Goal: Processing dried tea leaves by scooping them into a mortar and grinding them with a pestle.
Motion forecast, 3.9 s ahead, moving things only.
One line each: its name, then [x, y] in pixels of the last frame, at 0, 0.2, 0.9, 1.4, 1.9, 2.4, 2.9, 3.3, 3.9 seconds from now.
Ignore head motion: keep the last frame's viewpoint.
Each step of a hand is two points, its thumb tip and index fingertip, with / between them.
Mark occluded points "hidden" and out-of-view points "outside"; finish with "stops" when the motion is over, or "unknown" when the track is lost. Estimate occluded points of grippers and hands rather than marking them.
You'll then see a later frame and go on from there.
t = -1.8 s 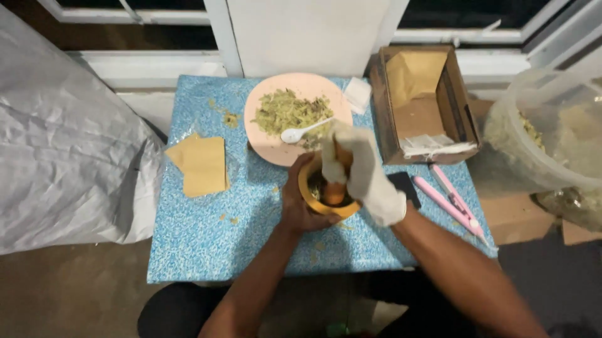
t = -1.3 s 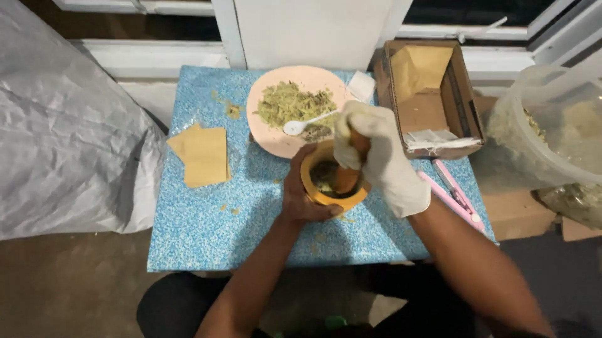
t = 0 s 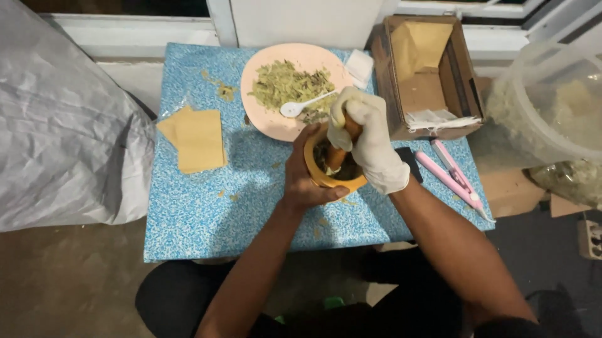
wooden pestle: [342, 143] [343, 145] [344, 144] [360, 135] [359, 140] [353, 140] [345, 151] [348, 153] [369, 128]
right hand: [351, 107]/[337, 125] [350, 108]/[338, 126] [350, 111]/[337, 128] [373, 107]/[357, 128] [374, 100]/[361, 132] [348, 126]/[344, 147] [349, 120]/[341, 147] [339, 114]/[334, 136] [407, 78]/[383, 96]

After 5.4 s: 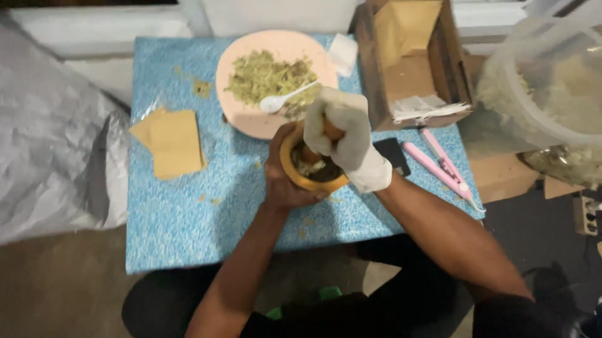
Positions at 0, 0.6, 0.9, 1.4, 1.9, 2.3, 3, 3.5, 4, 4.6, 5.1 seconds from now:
wooden pestle: [322, 141] [309, 148] [332, 147] [326, 144] [321, 146] [336, 139] [322, 143] [321, 148] [341, 124] [347, 140] [340, 140]
right hand: [326, 110]/[321, 140] [289, 107]/[294, 129] [333, 108]/[325, 143] [338, 97]/[321, 122] [306, 117]/[305, 128] [360, 102]/[342, 126] [335, 102]/[321, 127] [301, 116]/[317, 141] [380, 81]/[350, 107] [353, 85]/[344, 123] [362, 103]/[343, 127]

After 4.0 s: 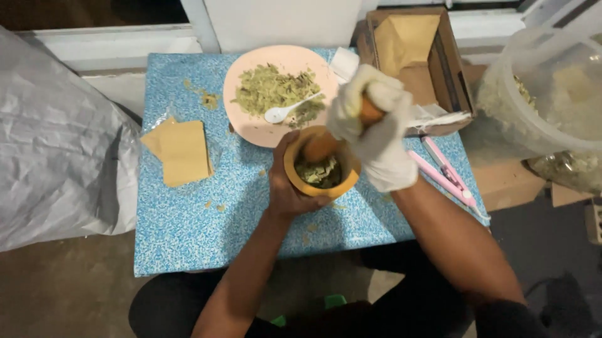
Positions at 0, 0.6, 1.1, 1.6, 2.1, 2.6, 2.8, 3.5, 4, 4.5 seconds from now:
yellow wooden mortar: [321, 163] [322, 163] [321, 168] [323, 170] [321, 171] [318, 172] [320, 171] [320, 172] [320, 170] [310, 168]
wooden pestle: [340, 131] [346, 146] [340, 147] [328, 154] [326, 161] [331, 155] [336, 161] [315, 141] [310, 135] [297, 136]
left hand: [332, 204]/[290, 133] [327, 205]/[287, 132] [332, 204]/[292, 132] [334, 205]/[294, 133] [334, 206]/[292, 135] [331, 207]/[293, 133] [332, 206]/[292, 134] [326, 206]/[287, 132] [334, 212]/[288, 127] [321, 213]/[269, 132]
right hand: [377, 91]/[349, 115] [352, 95]/[344, 130] [360, 111]/[343, 135] [330, 113]/[321, 136] [308, 131]/[309, 152] [317, 140]/[317, 162] [329, 133]/[327, 157] [288, 135]/[300, 115] [298, 141]/[303, 124] [335, 117]/[313, 123]

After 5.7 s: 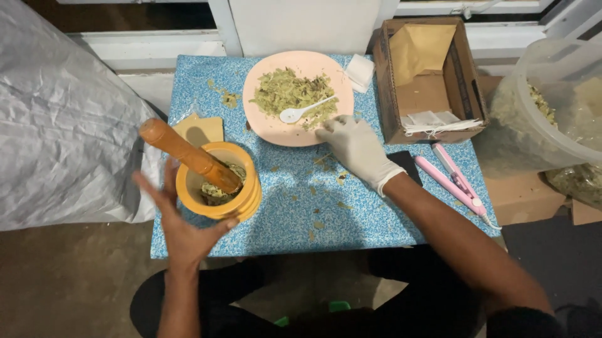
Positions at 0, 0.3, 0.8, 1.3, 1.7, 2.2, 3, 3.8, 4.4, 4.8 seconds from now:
pink plate of tea leaves: [298, 98] [299, 98] [311, 123] [329, 159] stops
white plastic spoon: [302, 111] [303, 112] [323, 135] [346, 172] [337, 174] [342, 140] [352, 131] [335, 137] stops
left hand: [241, 219]/[140, 175] [300, 240]/[286, 215] [303, 153]/[286, 124] [293, 148]/[283, 118] [293, 166]/[295, 142] [300, 164]/[291, 143] [297, 166]/[290, 144] [242, 218]/[143, 192] [251, 204]/[183, 173] [258, 205]/[192, 174]
right hand: [334, 134]/[322, 136] [329, 135]/[321, 133] [335, 160]/[344, 166] [357, 199]/[352, 195] [345, 169]/[353, 168] [367, 149]/[375, 151] [378, 145]/[380, 146] [343, 146]/[337, 141] [192, 172]/[187, 137] [183, 171]/[189, 148]

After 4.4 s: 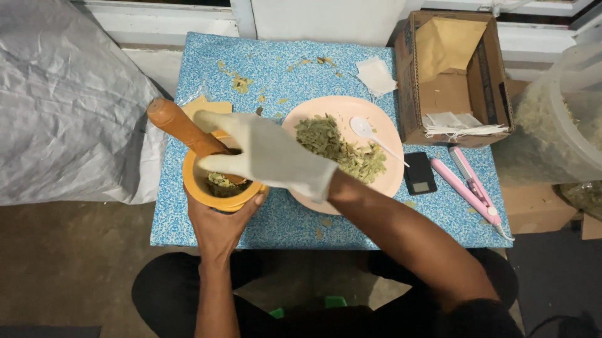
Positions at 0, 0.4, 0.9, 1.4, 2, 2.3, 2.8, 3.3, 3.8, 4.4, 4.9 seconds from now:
yellow wooden mortar: [224, 175] [223, 175] [225, 170] [226, 170] [239, 166] [263, 157] [280, 144] [294, 142] [297, 131] [305, 129] [308, 133]
wooden pestle: [196, 138] [195, 141] [309, 58] [332, 99] [313, 83] stops
white plastic spoon: [372, 136] [372, 136] [372, 136] [367, 132] [364, 129] [364, 128] [365, 126] [363, 126] [385, 111] [321, 109] [322, 124]
left hand: [260, 196]/[189, 158] [266, 197]/[197, 160] [258, 195]/[204, 164] [260, 200]/[204, 165] [268, 202]/[212, 155] [291, 186]/[241, 130] [299, 180]/[261, 115] [305, 177]/[271, 115] [309, 165]/[280, 100] [321, 159]/[289, 96] [321, 161]/[301, 102]
right hand: [201, 159]/[197, 121] [190, 156]/[197, 132] outside/[308, 13] [308, 104]/[320, 96] [344, 106]/[352, 107] [374, 146]/[379, 146] [395, 141]/[388, 138] [378, 132]/[392, 141] [407, 126]/[414, 123] [332, 118]/[325, 122] [341, 142]/[327, 124]

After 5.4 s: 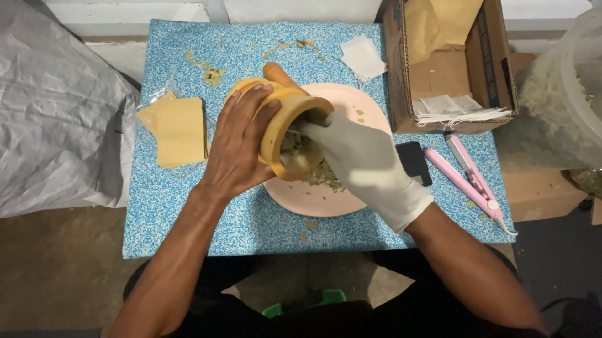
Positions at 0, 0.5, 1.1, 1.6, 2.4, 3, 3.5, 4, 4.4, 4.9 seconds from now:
yellow wooden mortar: [285, 130] [283, 128] [283, 124] [279, 118] [282, 118] [282, 116] [284, 115] [277, 111] [275, 107] [284, 111]
white plastic spoon: [299, 130] [310, 137] [314, 143] [325, 144] [318, 131] [328, 129] [321, 130] [313, 131] [328, 134] hidden
left hand: [310, 157]/[280, 101] [307, 158]/[289, 108] [304, 162]/[296, 107] [304, 158]/[293, 105] [302, 162]/[300, 106] [302, 159]/[298, 102] [295, 163]/[299, 102] [297, 150]/[291, 95] [301, 131]/[287, 94] [306, 154]/[294, 96]
right hand: [308, 137]/[297, 111] [349, 150]/[325, 134] [344, 155]/[339, 144] [363, 153]/[359, 145] [341, 142]/[327, 131] [362, 141]/[353, 126] [315, 130]/[303, 119] [342, 139]/[322, 128] [366, 138]/[354, 136] [335, 114]/[328, 121]

